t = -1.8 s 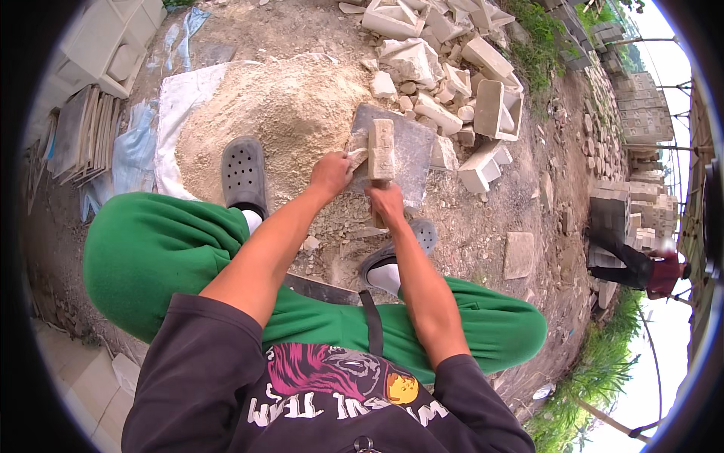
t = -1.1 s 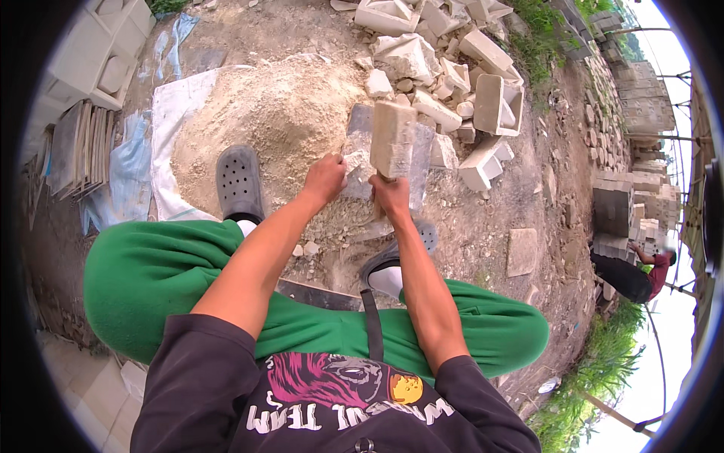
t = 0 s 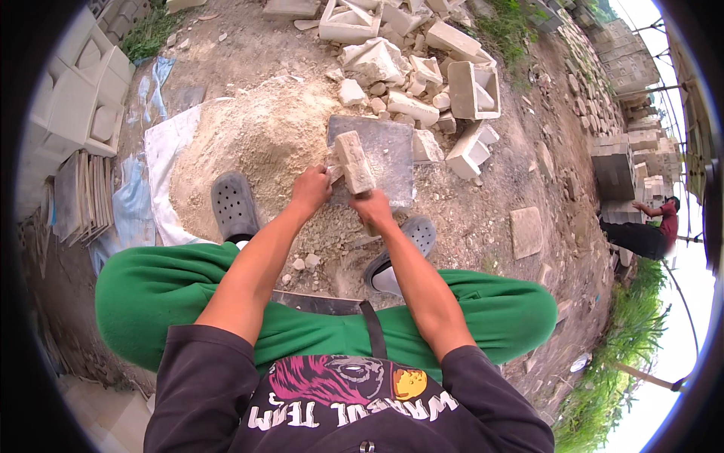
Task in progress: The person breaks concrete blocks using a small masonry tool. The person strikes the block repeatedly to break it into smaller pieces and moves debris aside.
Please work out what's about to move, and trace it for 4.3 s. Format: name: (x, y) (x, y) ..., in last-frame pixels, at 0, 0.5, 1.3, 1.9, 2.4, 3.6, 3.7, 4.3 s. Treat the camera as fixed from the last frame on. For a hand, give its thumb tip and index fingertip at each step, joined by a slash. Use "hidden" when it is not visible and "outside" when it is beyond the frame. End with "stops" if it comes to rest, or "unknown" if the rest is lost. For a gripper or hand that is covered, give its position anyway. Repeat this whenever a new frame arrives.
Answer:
dusty wooden mallet: (356, 169) (361, 172) (405, 161) (367, 153) (356, 164) (380, 159) (378, 158) (362, 156)
right hand: (353, 196)/(357, 201) (353, 201)/(359, 204) (387, 189)/(390, 192) (354, 188)/(359, 193) (353, 199)/(358, 204) (365, 190)/(368, 194) (365, 189)/(368, 193) (352, 188)/(355, 191)

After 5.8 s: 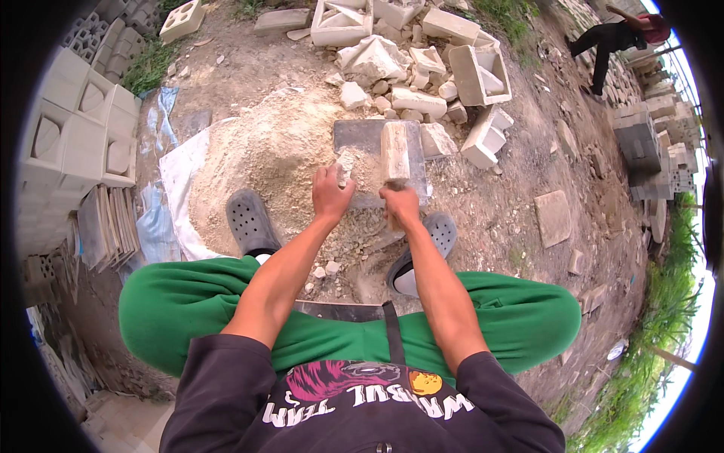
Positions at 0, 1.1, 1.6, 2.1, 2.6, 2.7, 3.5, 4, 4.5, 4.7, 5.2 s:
dusty wooden mallet: (395, 159) (376, 153) (384, 159) (382, 160) (386, 163) (389, 158) (380, 171) (377, 168) (372, 163) (375, 153) (375, 154)
right hand: (383, 193)/(387, 198) (373, 187)/(379, 193) (375, 192)/(380, 194) (377, 192)/(379, 193) (381, 195)/(384, 196) (382, 190)/(385, 191) (371, 203)/(373, 201) (370, 197)/(376, 197) (366, 195)/(373, 196) (368, 190)/(373, 194) (366, 187)/(372, 189)

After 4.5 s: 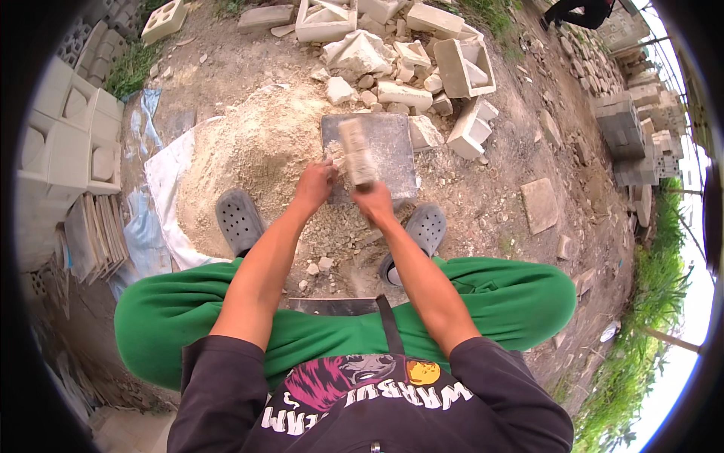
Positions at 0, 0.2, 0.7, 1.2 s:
dusty wooden mallet: (359, 157) (361, 148) (361, 148) (373, 149)

